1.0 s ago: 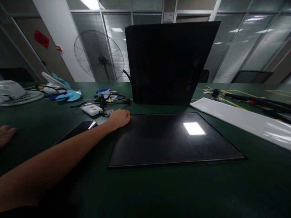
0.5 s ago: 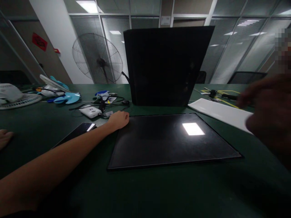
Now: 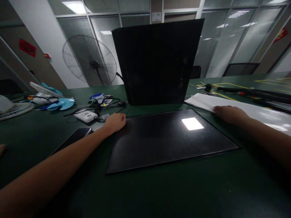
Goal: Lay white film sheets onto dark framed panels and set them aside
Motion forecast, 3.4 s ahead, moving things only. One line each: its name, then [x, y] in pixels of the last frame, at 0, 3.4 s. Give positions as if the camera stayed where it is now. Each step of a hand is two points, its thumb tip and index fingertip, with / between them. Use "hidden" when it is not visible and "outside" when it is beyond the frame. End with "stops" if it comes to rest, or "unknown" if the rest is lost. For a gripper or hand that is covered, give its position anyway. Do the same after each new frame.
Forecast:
left hand: [124, 118]/[124, 123] [132, 119]/[126, 120]

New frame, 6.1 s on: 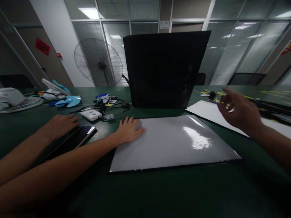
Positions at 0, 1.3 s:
white film sheet: [232, 119] [244, 119]
right hand: [217, 111]/[220, 99] [226, 121]/[228, 121]

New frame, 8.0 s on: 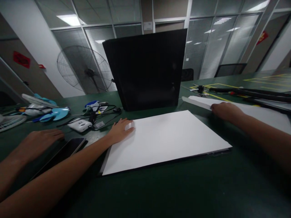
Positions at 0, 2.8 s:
white film sheet: [236, 111] [162, 136]
left hand: [133, 128]/[132, 122] [137, 133]/[132, 123]
right hand: [210, 113]/[214, 110] [205, 111]/[209, 107]

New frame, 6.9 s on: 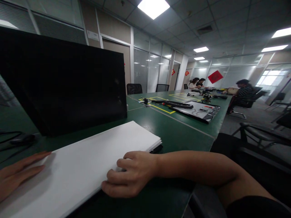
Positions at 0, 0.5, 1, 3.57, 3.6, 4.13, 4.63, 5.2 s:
dark framed display panel: hidden hidden hidden [98, 182] [96, 179] [93, 169] [93, 169] hidden
white film sheet: [86, 163] [86, 158] [97, 165] hidden hidden hidden [124, 150] [89, 159]
right hand: [108, 188]/[105, 182] [118, 170]/[114, 159] [146, 184]/[133, 169] unknown

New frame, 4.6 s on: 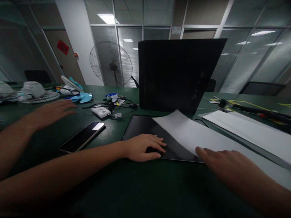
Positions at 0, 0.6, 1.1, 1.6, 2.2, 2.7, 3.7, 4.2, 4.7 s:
white film sheet: hidden hidden hidden hidden [242, 129] [242, 129] [242, 129] [232, 128] [225, 127]
white film sheet: [252, 130] [252, 130] [252, 130] [243, 127] [210, 140] [187, 140] [180, 137] stops
white film sheet: [209, 142] [177, 133] [178, 136] [178, 136] [178, 136] hidden hidden hidden hidden
left hand: [159, 158]/[166, 154] [169, 167]/[165, 160] [166, 158]/[167, 147] [166, 158]/[168, 150] [164, 158]/[173, 152] [166, 152]/[165, 151] [165, 159]/[162, 151] [165, 160]/[169, 148] [164, 159]/[168, 147]
right hand: [216, 167]/[195, 154] [187, 155]/[175, 149] [202, 132]/[197, 126] [232, 127]/[238, 131] [195, 148]/[198, 146] [182, 163]/[173, 154] [192, 140]/[182, 132] unknown

